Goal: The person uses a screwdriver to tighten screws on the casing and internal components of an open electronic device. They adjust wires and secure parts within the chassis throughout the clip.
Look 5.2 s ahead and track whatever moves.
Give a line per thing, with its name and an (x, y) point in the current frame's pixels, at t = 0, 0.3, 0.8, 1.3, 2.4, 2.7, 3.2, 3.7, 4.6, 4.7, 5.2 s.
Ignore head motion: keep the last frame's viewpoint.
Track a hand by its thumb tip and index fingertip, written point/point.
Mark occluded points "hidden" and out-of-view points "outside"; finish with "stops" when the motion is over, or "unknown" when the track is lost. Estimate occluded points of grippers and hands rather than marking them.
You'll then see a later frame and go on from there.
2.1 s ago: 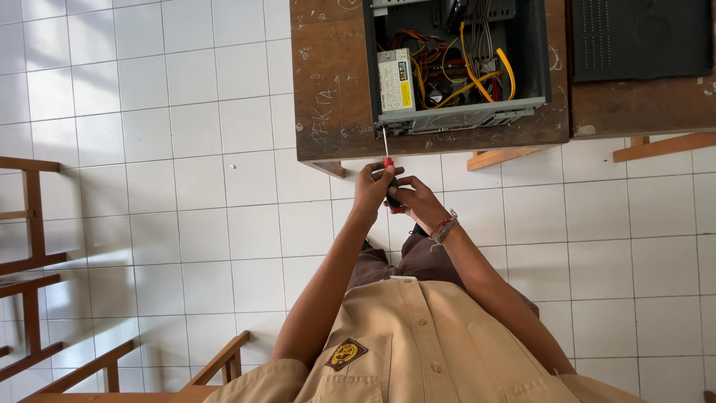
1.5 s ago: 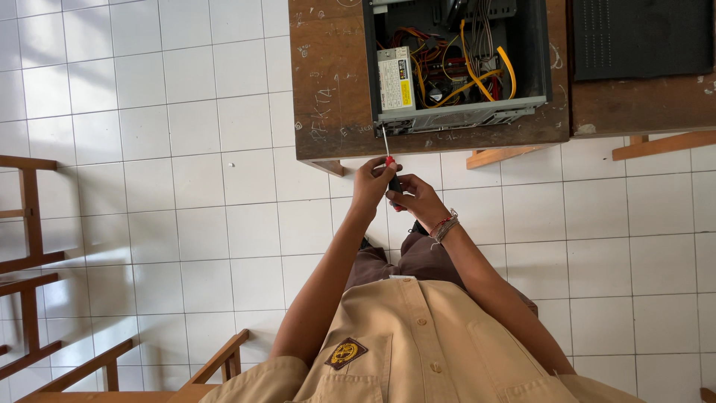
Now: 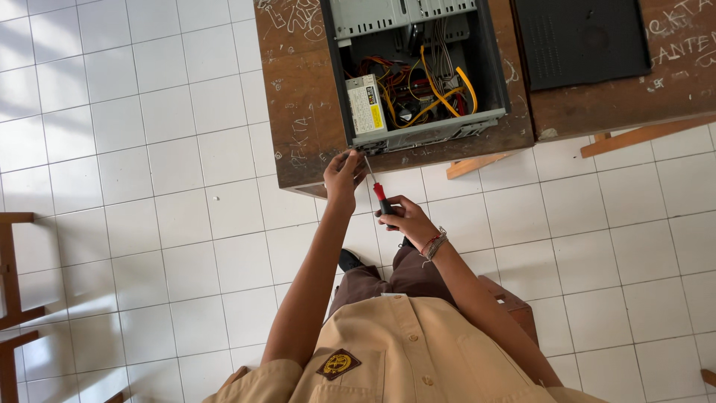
red and black screwdriver: (379, 193) (412, 182) (508, 132) (571, 65) (696, 26) (696, 10) (689, 6) (695, 10) (630, 32) (618, 34) (607, 39)
small metal screw: (362, 153) (399, 152) (493, 115) (546, 54) (647, 30) (609, 14) (588, 13) (591, 15) hidden hidden hidden
left hand: (355, 152)/(354, 151) (400, 153)/(398, 153) (498, 114)/(491, 114) (547, 56)/(541, 55) (649, 35)/(643, 31) (607, 17)/(607, 11) (585, 18)/(585, 13) (592, 23)/(590, 13) (599, 24)/(599, 14) (590, 29)/(591, 18) (564, 50)/(564, 41)
right hand: (380, 218)/(382, 203) (411, 205)/(412, 191) (489, 131)/(487, 132) (548, 68)/(543, 70) (674, 35)/(670, 34) (678, 21)/(673, 21) (675, 15)/(669, 17) (681, 20)/(675, 22) (613, 41)/(609, 38) (601, 43)/(595, 41) (590, 50)/(585, 47)

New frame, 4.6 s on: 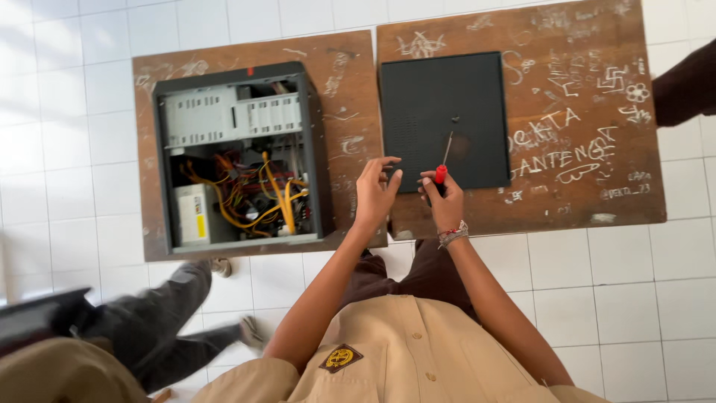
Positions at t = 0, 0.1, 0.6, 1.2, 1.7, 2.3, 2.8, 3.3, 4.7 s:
red and black screwdriver: (441, 172) (425, 176) (406, 184) (406, 187) (413, 188) (337, 207) (312, 207) (281, 208) (263, 208)
left hand: (398, 170)/(398, 160) (384, 177)/(385, 166) (358, 195)/(358, 186) (356, 199)/(356, 192) (364, 194)/(364, 187) (272, 206)/(274, 197) (252, 219)/(252, 209) (220, 223)/(219, 215) (170, 212)/(162, 199)
right hand: (426, 179)/(423, 175) (410, 183)/(406, 179) (391, 193)/(389, 188) (391, 196)/(390, 191) (397, 197)/(395, 191) (323, 211)/(322, 205) (298, 207)/(297, 202) (266, 209)/(268, 204) (252, 212)/(256, 205)

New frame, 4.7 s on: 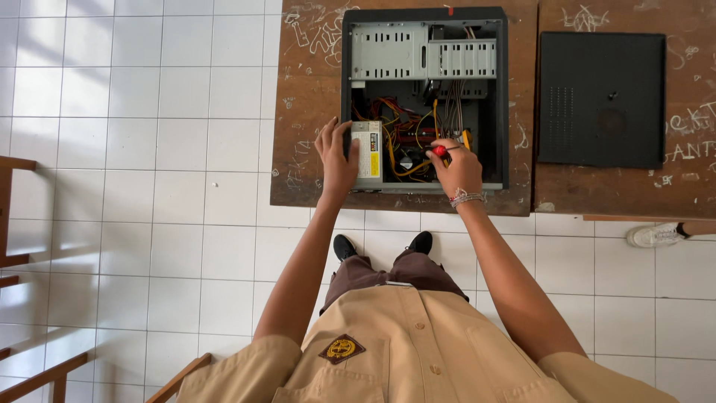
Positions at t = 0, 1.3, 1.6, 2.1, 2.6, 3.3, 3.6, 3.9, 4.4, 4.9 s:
red and black screwdriver: (441, 150) (481, 105) (471, 72) (507, 55) (497, 23) (494, 26) (462, 23) (454, 18) (447, 2) (451, 4)
left hand: (355, 139)/(350, 125) (371, 141)/(362, 120) (372, 141)/(360, 119) (368, 138)/(359, 121) (422, 60)/(435, 44) (428, 58)/(442, 50) (429, 56)/(441, 50) (441, 52)/(441, 47) stops
right hand: (428, 153)/(433, 147) (490, 112)/(478, 83) (474, 87)/(475, 54) (485, 54)/(480, 54) (467, 27)/(470, 32) (475, 27)/(477, 33) (446, 33)/(452, 32) (441, 26)/(448, 26) outside outside

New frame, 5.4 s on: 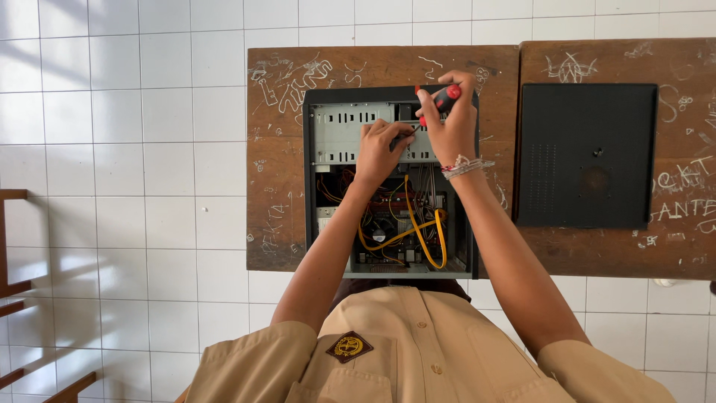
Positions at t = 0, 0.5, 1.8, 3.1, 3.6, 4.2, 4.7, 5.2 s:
red and black screwdriver: (434, 110) (498, 100) (486, 135) stops
left hand: (413, 138)/(411, 134) (409, 135)/(407, 132) (399, 139)/(399, 134) (404, 143)/(399, 148) (405, 143)/(402, 139) (405, 141)/(397, 133) (405, 139)/(411, 126) (405, 139)/(411, 127)
right hand: (421, 94)/(440, 84) (501, 85)/(523, 72) (492, 122)/(505, 119) stops

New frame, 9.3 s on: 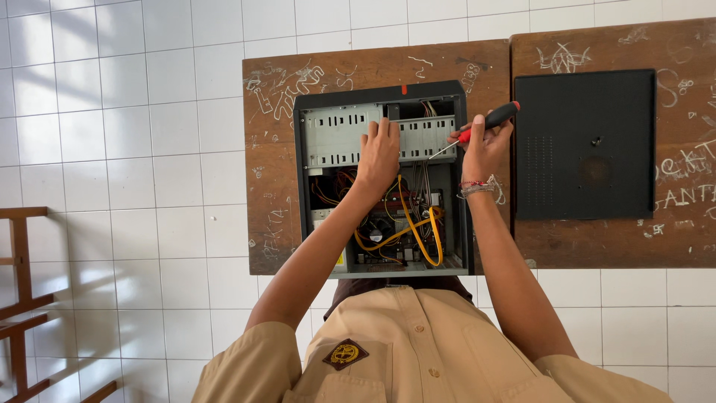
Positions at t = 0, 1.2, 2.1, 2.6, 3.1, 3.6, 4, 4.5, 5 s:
red and black screwdriver: (473, 130) (425, 135) (477, 158) (650, 207) (666, 201) (690, 189) (687, 191) (598, 210) (536, 228)
small metal screw: hidden (399, 153) (428, 139) (644, 196) (632, 171) (596, 140) hidden hidden hidden
left hand: (391, 144)/(393, 134) (398, 154)/(401, 150) (425, 143)/(425, 137) (641, 200)/(640, 194) (632, 177)/(628, 170) (589, 144)/(594, 138) (606, 163)/(603, 150) (576, 208)/(570, 195) (422, 219)/(420, 209)
right hand: (482, 116)/(494, 112) (418, 145)/(426, 128) (484, 146)/(494, 132) (663, 191)/(659, 179) (668, 188)/(664, 178) (691, 177)/(690, 170) (691, 175)/(687, 166) (590, 203)/(584, 192) (531, 208)/(524, 226)

